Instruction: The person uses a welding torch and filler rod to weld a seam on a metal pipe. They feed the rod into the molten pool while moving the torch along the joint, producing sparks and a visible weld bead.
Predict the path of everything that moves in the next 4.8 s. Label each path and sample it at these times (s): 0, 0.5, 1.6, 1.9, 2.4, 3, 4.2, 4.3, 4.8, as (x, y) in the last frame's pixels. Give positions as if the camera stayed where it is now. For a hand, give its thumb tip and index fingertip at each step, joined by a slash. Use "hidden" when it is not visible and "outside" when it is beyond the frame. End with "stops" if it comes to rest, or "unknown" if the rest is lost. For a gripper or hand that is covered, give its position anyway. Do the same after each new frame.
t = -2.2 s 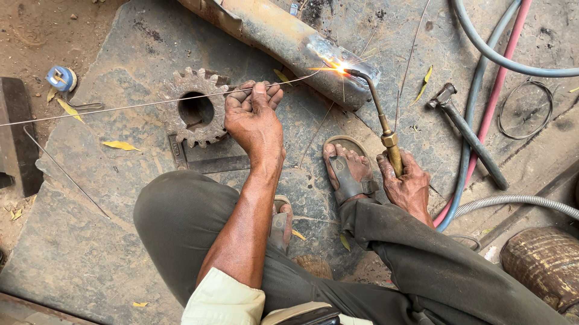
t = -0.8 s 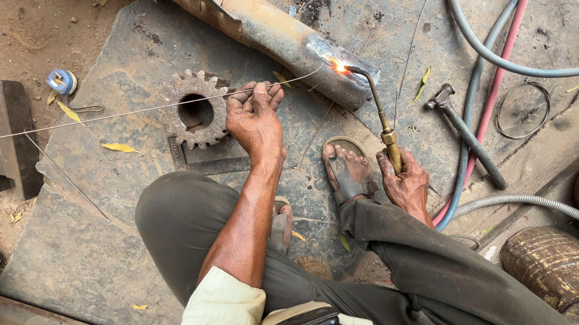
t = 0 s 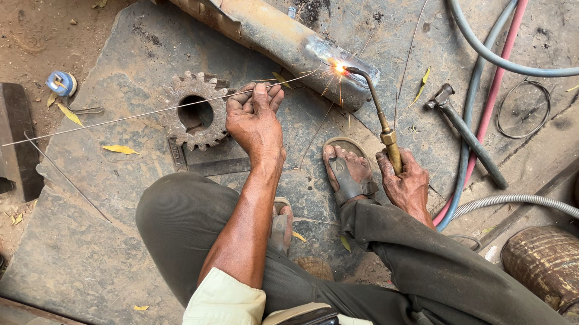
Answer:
brass gas welding torch: (385, 126) (439, 130) (384, 135) stops
long thin filler rod: (165, 109) (145, 28) (198, 2) stops
left hand: (259, 87)/(256, 86) (231, 35)/(223, 30) (268, 25)/(264, 25) stops
right hand: (380, 160)/(387, 158) (424, 180)/(433, 165) (382, 162)/(395, 164) (381, 165)/(392, 166) (379, 163)/(391, 164) (379, 166)/(390, 166) (379, 165)/(395, 169) (378, 163)/(394, 166) (379, 161)/(395, 164)

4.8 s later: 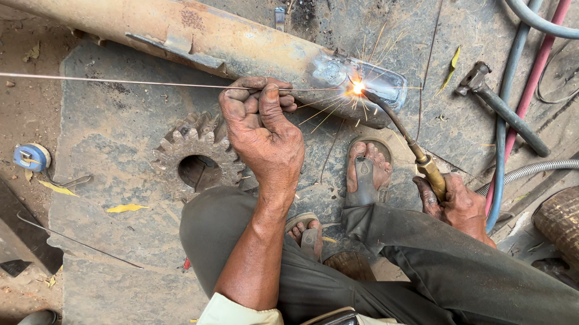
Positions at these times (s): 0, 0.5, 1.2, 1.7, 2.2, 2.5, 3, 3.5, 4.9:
left hand: (273, 89)/(264, 85) (276, 87)/(267, 83) (275, 86)/(268, 83) (278, 86)/(271, 83) (279, 86)/(272, 83) (280, 88)/(273, 83) (281, 87)/(274, 82) stops

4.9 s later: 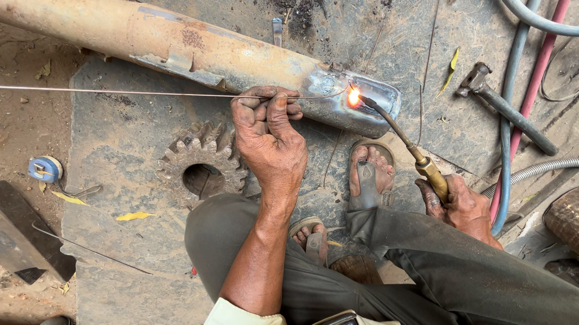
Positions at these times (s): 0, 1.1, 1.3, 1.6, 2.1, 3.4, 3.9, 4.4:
brass gas welding torch: (417, 153) (416, 152) (417, 152) (417, 151) (417, 150) (417, 150) (419, 149) (474, 138)
long thin filler rod: (174, 94) (173, 94) (173, 95) (173, 95) (173, 97) (170, 123) (169, 127) (146, 149)
left hand: (281, 98)/(275, 94) (282, 97)/(275, 92) (283, 97)/(276, 92) (285, 97)/(278, 93) (285, 96)/(278, 92) (279, 98)/(271, 93) (277, 99)/(267, 92) (262, 99)/(249, 92)
right hand: (421, 189)/(437, 186) (420, 188)/(436, 185) (421, 187)/(436, 184) (419, 187)/(436, 184) (421, 184)/(437, 182) (421, 185)/(437, 183) (421, 183)/(438, 183) (457, 171)/(482, 164)

